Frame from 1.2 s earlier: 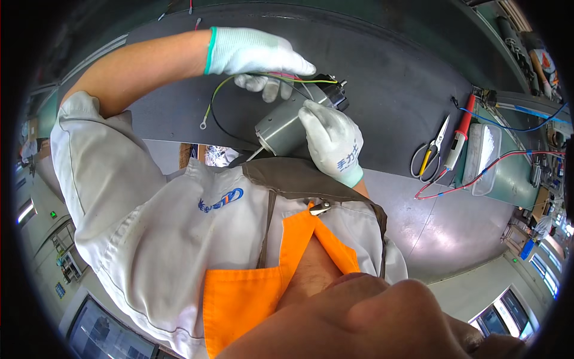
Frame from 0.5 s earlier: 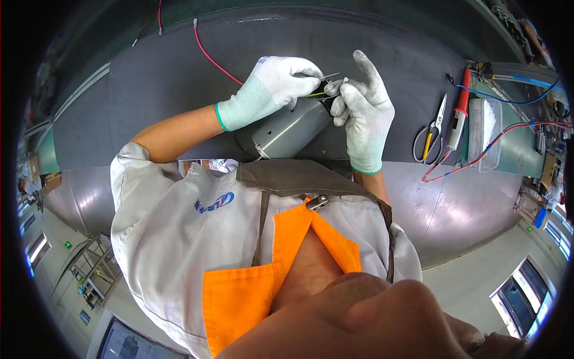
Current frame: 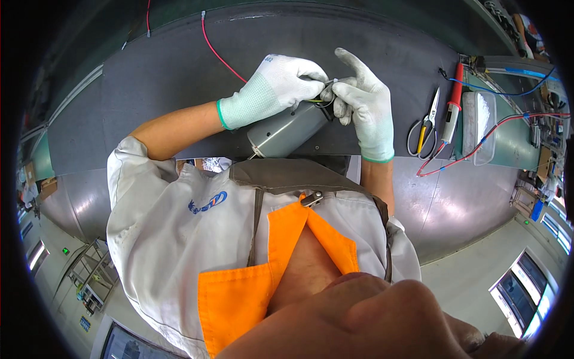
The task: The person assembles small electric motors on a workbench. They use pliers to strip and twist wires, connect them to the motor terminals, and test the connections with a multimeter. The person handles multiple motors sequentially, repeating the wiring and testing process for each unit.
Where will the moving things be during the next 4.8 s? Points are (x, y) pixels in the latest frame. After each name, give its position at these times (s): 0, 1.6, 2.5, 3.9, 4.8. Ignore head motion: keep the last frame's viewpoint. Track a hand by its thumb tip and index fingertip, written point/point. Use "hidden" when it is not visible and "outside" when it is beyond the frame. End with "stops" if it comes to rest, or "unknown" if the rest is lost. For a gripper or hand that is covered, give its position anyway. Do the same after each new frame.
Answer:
grey cylindrical motor with wires: (288, 127) (292, 134) (296, 130) (318, 35) outside
scissors with yellow grip: (428, 124) (428, 124) (400, 145) (389, 159) (389, 159)
blue test lead with black clip: (443, 73) (443, 73) (443, 73) (443, 73) (341, 98)
white cable tie: (330, 82) (350, 109) (350, 65) hidden hidden
left hand: (320, 86)/(324, 85) (312, 116)/(330, 105) (360, 51)/(363, 67) (317, 41)/(309, 5) (313, 56)/(337, 70)
right hand: (337, 85)/(339, 57) (372, 83)/(358, 83) (383, 159)/(402, 133) (338, 48)/(335, 47) (340, 99)/(333, 94)

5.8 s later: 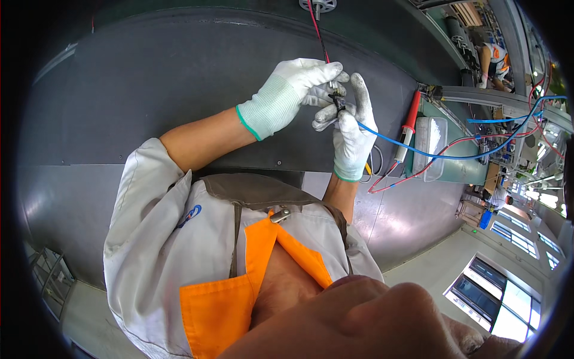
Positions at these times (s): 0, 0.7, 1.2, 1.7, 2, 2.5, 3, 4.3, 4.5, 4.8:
red and white test probe: (409, 127) (409, 127) (409, 124) (341, 57) (331, 59) (409, 136) stops
blue test lead with black clip: (339, 102) (330, 94) (293, 79) (291, 89) (291, 88) (290, 88) (415, 88) stops
left hand: (333, 63)/(341, 76) (331, 66)/(341, 84) (290, 40)/(309, 54) (274, 49)/(295, 57) (283, 50)/(302, 62) (284, 49)/(296, 67) (227, 7)/outside (343, 92)/(358, 86) stops
right hand: (345, 112)/(347, 78) (333, 99)/(344, 71) (399, 133)/(417, 125) (357, 82)/(359, 63) (344, 74)/(347, 64) (366, 126)/(381, 105) (293, 99)/(286, 94) (376, 54)/(379, 46) (353, 47)/(353, 37) (359, 47)/(358, 37)

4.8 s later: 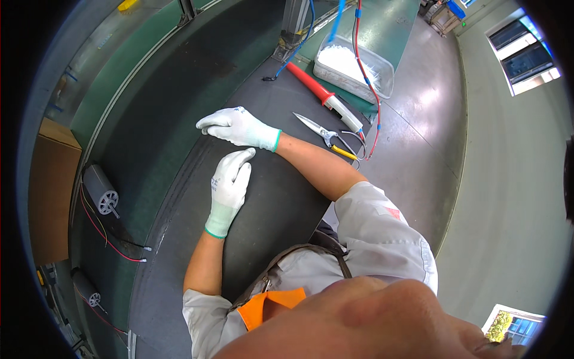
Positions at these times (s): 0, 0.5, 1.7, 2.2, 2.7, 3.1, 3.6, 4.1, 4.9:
right hand: (209, 131)/(199, 125) (211, 132)/(202, 127) (213, 130)/(203, 126) (213, 130)/(204, 125) (213, 130)/(204, 125) (213, 129)/(204, 125) (214, 129)/(204, 125) (214, 130)/(204, 125) (251, 5)/outside

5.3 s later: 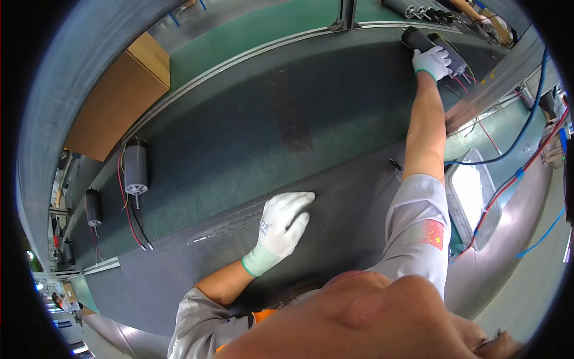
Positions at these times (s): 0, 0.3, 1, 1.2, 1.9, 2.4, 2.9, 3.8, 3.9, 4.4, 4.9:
grey cylindrical motor with wires: (419, 42) (408, 40) (395, 41) (388, 44) (292, 233) (280, 262) (259, 248) (284, 284) (285, 286) (285, 293) (282, 295)
white cable tie: hidden hidden hidden hidden hidden hidden hidden hidden hidden (299, 296) (276, 282)
left hand: (302, 218)/(308, 199) (313, 207)/(320, 192) (325, 200)/(330, 189) (329, 197)/(334, 187) (284, 212)/(279, 184) (264, 250)/(256, 225) (245, 234)/(238, 250) (284, 278)/(268, 274) (283, 281)/(267, 275) (273, 283)/(256, 291) (265, 268)/(266, 276)
right hand: (415, 48)/(438, 48) (402, 48)/(417, 42) (398, 58)/(414, 45) (394, 64)/(407, 47) (294, 284)/(287, 255) (310, 255)/(306, 242) (246, 323)/(240, 312) (463, 152)/(463, 148) (467, 152)/(467, 147) (325, 289)/(319, 276) (287, 288)/(282, 283)

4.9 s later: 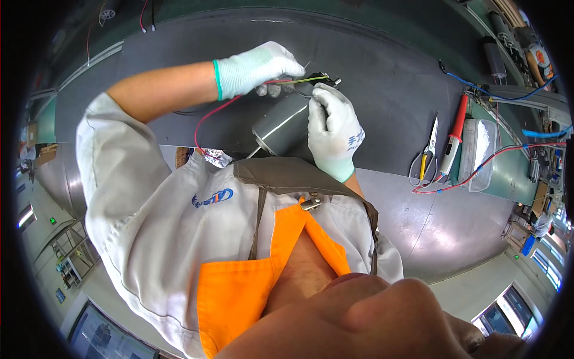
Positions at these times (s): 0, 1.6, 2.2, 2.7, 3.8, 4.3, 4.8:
grey cylindrical motor with wires: (287, 120) (311, 138) (299, 136) (307, 133) (309, 132) (309, 132) (340, 38)
scissors with yellow grip: (429, 152) (429, 152) (429, 152) (434, 133) (370, 138) (404, 132) (401, 138)
white cable tie: (303, 92) (357, 101) (348, 120) (380, 94) (373, 93) hidden hidden
left hand: (305, 70)/(293, 83) (330, 103)/(338, 94) (325, 111)/(328, 108) (337, 103)/(347, 90) (401, 88)/(408, 84) (212, 132)/(218, 112) (332, 33)/(326, 10)
right hand: (313, 101)/(317, 89) (380, 95)/(376, 91) (378, 109)/(362, 108) (424, 139)/(433, 131) (357, 155)/(377, 128) (386, 138)/(386, 132) (360, 42)/(354, 42)

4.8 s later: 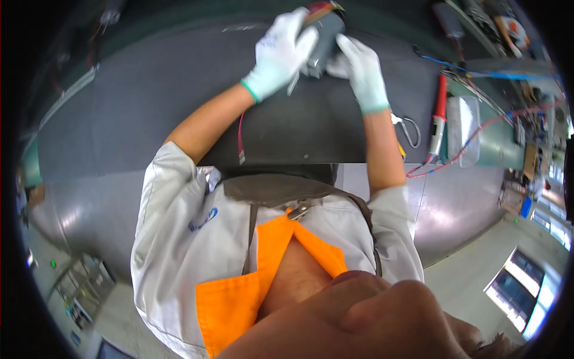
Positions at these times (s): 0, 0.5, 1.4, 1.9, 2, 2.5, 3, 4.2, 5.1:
grey cylindrical motor with wires: (321, 39) outside stops
grey cylindrical motor with wires: (448, 20) (448, 20) (448, 20) (448, 20) (448, 20) (448, 20) (448, 20) (448, 20) (420, 4)
red and white test probe: (439, 117) (439, 117) (439, 117) (439, 117) (439, 117) (439, 117) (440, 117) (440, 102) hidden
blue test lead with black clip: (417, 50) (417, 50) (354, 94) (353, 95) (353, 94) (348, 91) (313, 80) (317, 85) hidden
left hand: (312, 35)/(303, 13) (283, 52)/(297, 54) (336, 61)/(352, 69) (333, 61)/(354, 70) (333, 61)/(355, 71) (338, 65)/(356, 78) (292, 54)/(315, 60) (300, 54)/(316, 65) (370, 143)/(386, 137)
right hand: (339, 41)/(333, 42) (463, 84)/(463, 76) (363, 104)/(359, 71) (366, 104)/(359, 66) (367, 103)/(360, 66) (354, 99)/(355, 64) (434, 128)/(447, 120) (421, 119)/(439, 98) (428, 26)/(439, 11)

